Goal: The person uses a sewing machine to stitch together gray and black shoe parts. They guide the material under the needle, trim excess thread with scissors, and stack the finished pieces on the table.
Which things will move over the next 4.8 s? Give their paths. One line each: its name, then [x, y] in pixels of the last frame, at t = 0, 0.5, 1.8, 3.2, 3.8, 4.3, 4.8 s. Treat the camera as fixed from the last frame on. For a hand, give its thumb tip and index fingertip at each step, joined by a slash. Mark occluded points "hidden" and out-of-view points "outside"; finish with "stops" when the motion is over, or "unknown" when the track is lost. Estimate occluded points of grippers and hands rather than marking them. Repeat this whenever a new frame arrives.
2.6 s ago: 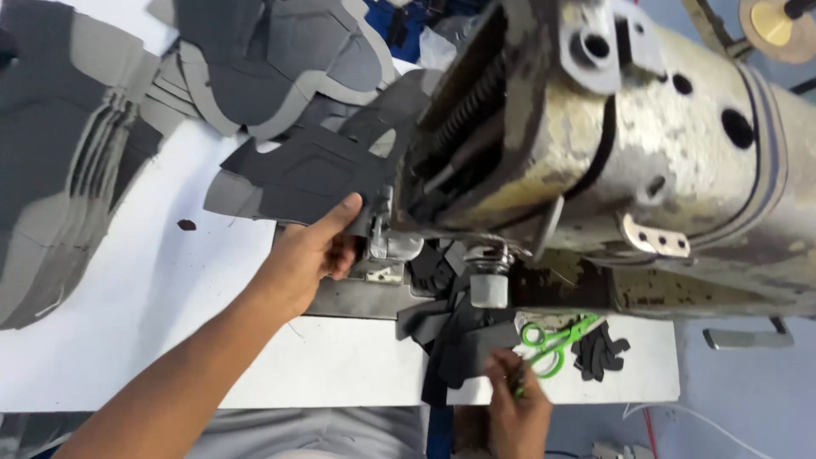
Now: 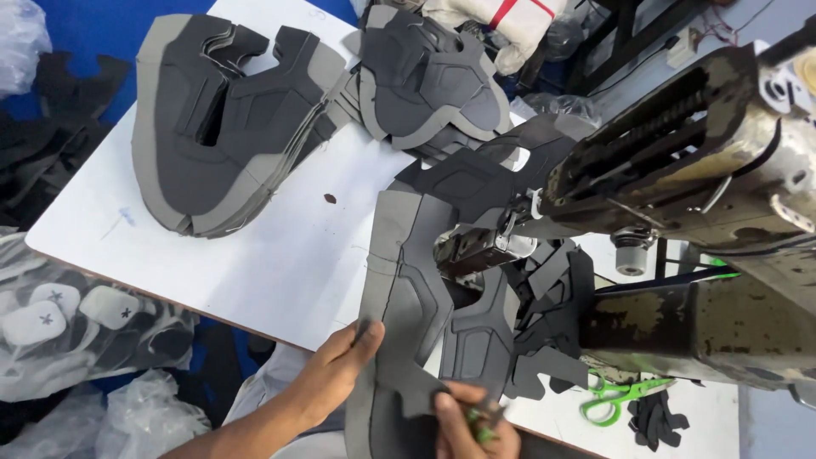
green thread snips: [485, 422] [450, 407] [464, 374] [521, 406] [513, 406] [489, 379] [514, 435]
gray and black shoe upper: [433, 338] [433, 336] [439, 337] [437, 349] [436, 345] [434, 342] [482, 342]
black embossed side panel: [411, 329] [401, 326] [413, 314] [403, 307] [397, 304] [407, 312] [461, 359]
left hand: [376, 326]/[392, 342] [355, 311]/[386, 344] [413, 361]/[406, 345] [411, 360]/[406, 351] [403, 354]/[398, 342] [410, 364]/[405, 346] [455, 411]/[458, 391]
right hand: [439, 401]/[439, 395] [421, 389]/[421, 391] [433, 377]/[430, 364] [483, 389]/[488, 386] [474, 386]/[481, 384] [468, 371]/[475, 345] [468, 417]/[487, 395]

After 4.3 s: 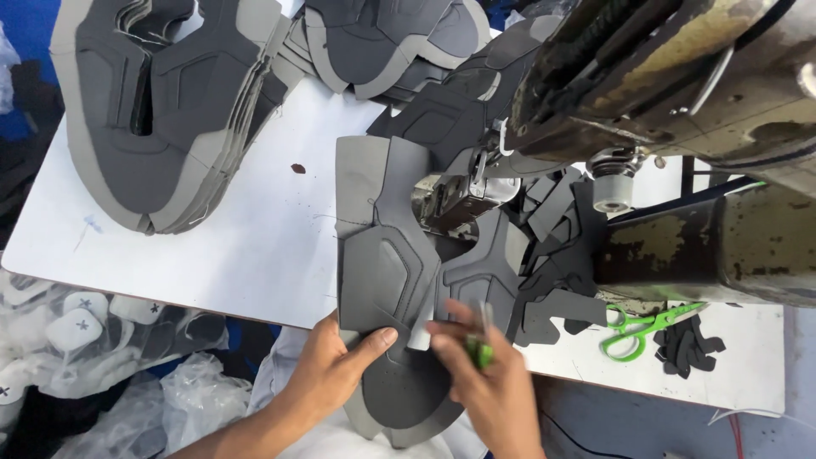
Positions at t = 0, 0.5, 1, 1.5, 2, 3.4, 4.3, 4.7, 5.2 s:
green thread snips: [482, 342] [514, 398] [542, 395] [518, 386] [517, 393] [537, 265] [546, 244] [554, 215] [518, 212]
gray and black shoe upper: [425, 306] [474, 301] [485, 304] [465, 304] [470, 305] [469, 215] [470, 203] [477, 192] [452, 197]
black embossed side panel: [385, 278] [448, 323] [478, 315] [453, 318] [458, 323] [473, 206] [476, 194] [475, 177] [462, 179]
left hand: [391, 334]/[388, 314] [437, 383]/[444, 359] [455, 322]/[416, 317] [435, 278]/[409, 292] [448, 271]/[406, 282] [457, 162]/[428, 177] [441, 205]/[433, 166] [452, 178]/[437, 170] [449, 147]/[478, 143]
right hand: [456, 335]/[466, 306] [463, 383]/[482, 358] [492, 377]/[533, 335] [474, 377]/[516, 325] [478, 384]/[524, 343] [481, 268]/[537, 204] [487, 252]/[546, 180] [498, 228]/[516, 234] [464, 217]/[491, 182]

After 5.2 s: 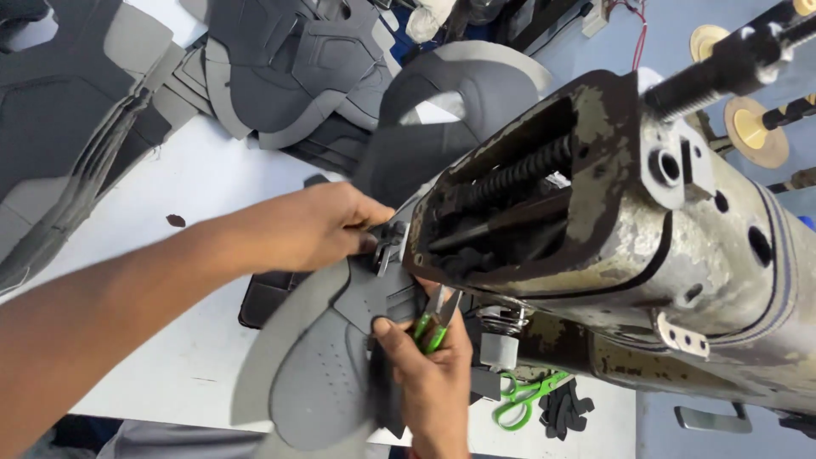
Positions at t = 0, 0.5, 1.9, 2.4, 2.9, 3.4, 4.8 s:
green thread snips: [435, 321] [428, 315] [386, 419] [401, 405] [468, 388] [472, 389] hidden
gray and black shoe upper: [370, 300] [349, 309] [360, 272] [377, 269] [381, 269] [387, 263] [385, 243]
black embossed side panel: [383, 280] [367, 248] [386, 204] [403, 189] [396, 193] [396, 181] [353, 184]
left hand: [372, 250]/[402, 246] [367, 296]/[378, 247] [368, 252]/[387, 226] [376, 255]/[391, 213] [377, 254]/[384, 207] [370, 243]/[385, 214] [373, 260]/[357, 239]
right hand: [379, 323]/[413, 282] [372, 309]/[412, 272] [359, 388]/[357, 385] [416, 406]/[414, 387] [428, 356]/[460, 332] [435, 348]/[470, 336] [468, 296]/[471, 288]

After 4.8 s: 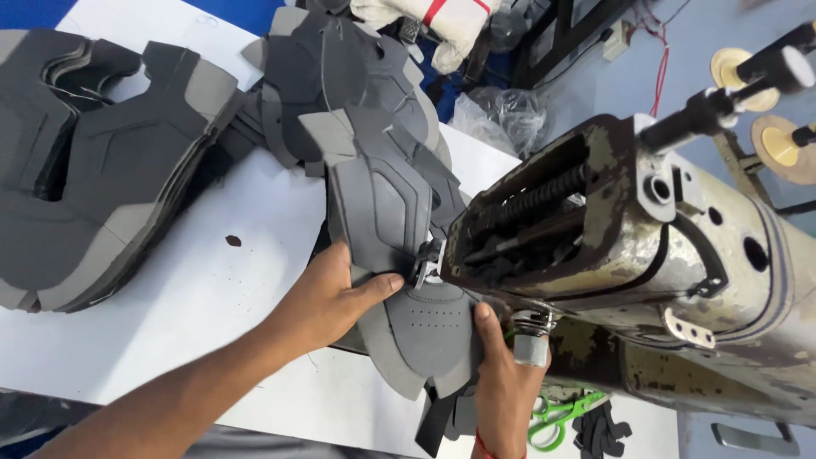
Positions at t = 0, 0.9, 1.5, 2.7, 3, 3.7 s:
green thread snips: hidden [462, 409] [245, 304] [378, 449] [477, 393] [498, 352]
gray and black shoe upper: [427, 179] [267, 57] [275, 142] [352, 63] stops
gray and black shoe upper: [408, 261] [365, 304] [365, 304] [365, 304] [391, 284] [377, 260]
black embossed side panel: [379, 210] [347, 256] [347, 256] [347, 256] [360, 252] [357, 248]
left hand: [397, 277]/[381, 257] [143, 132]/[136, 86] [60, 283]/[38, 223] [278, 255]/[247, 246] [361, 302]/[359, 354] [405, 283]/[405, 294]
right hand: [487, 309]/[490, 301] [433, 388]/[460, 371] [192, 291]/[259, 280] [352, 419]/[380, 377] [454, 370]/[474, 340] [460, 329]/[482, 304]

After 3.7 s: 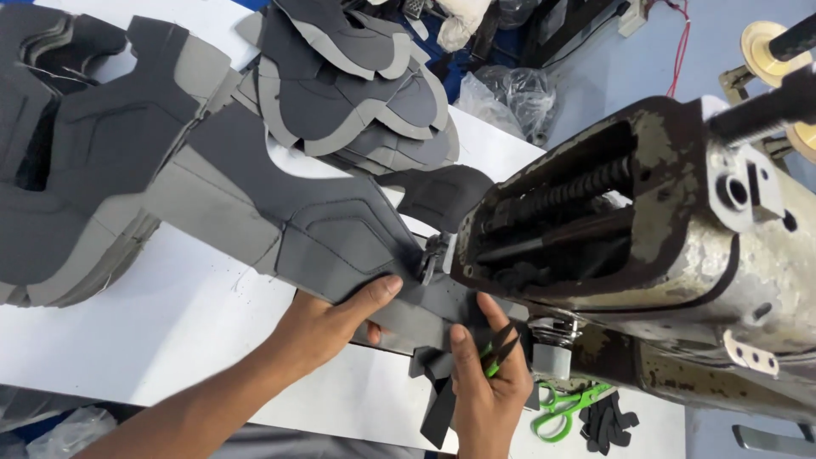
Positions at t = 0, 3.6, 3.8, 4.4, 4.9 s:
green thread snips: [496, 353] outside outside outside outside
gray and black shoe upper: [363, 255] [393, 211] stops
gray and black shoe upper: [64, 159] [364, 399] [363, 396] [364, 412] [362, 414]
black embossed side panel: [344, 242] [343, 398] [334, 400] [332, 410] [327, 402]
left hand: [395, 280]/[395, 292] [304, 425]/[321, 418] [268, 416]/[295, 434] outside/[323, 424] outside/[319, 416]
right hand: [456, 329]/[479, 302] outside outside/[358, 458] outside outside/[366, 438]

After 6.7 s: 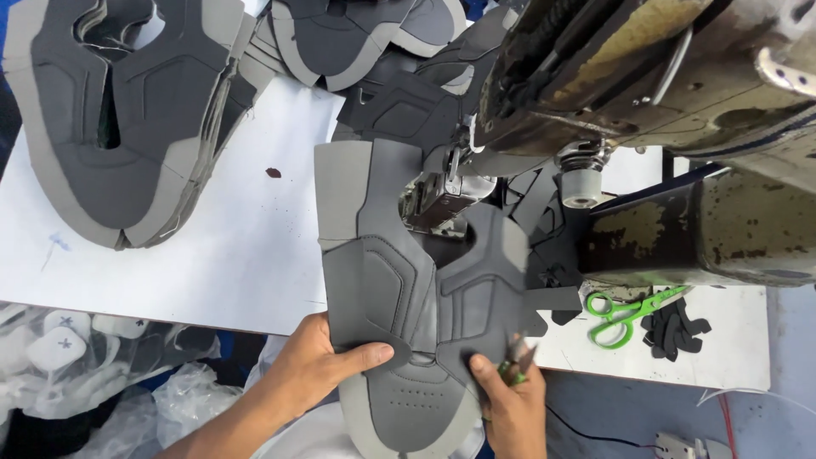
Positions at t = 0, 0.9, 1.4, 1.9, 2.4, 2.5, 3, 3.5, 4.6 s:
green thread snips: [516, 363] [529, 382] [524, 379] [532, 366] [502, 364] [469, 354] [509, 406] [500, 380] [506, 386]
gray and black shoe upper: [423, 312] [430, 321] [430, 322] [422, 315] [410, 301] [411, 299] [461, 312] [445, 308] [453, 305]
black embossed side panel: [377, 288] [376, 291] [376, 293] [370, 288] [377, 284] [381, 286] [439, 331] [431, 320] [445, 321]
left hand: [387, 354]/[393, 339] [390, 354]/[389, 337] [389, 358]/[388, 340] [383, 344]/[381, 335] [377, 338]/[375, 325] [380, 342]/[380, 326] [426, 391]/[425, 373] [405, 316]/[384, 323] [431, 277]/[386, 288]
right hand: [477, 355]/[485, 344] [481, 366]/[500, 338] [479, 364]/[501, 335] [483, 356]/[516, 327] [464, 343]/[487, 312] [430, 354]/[448, 314] [459, 387]/[481, 359] [457, 372]/[481, 339] [468, 378]/[506, 332]

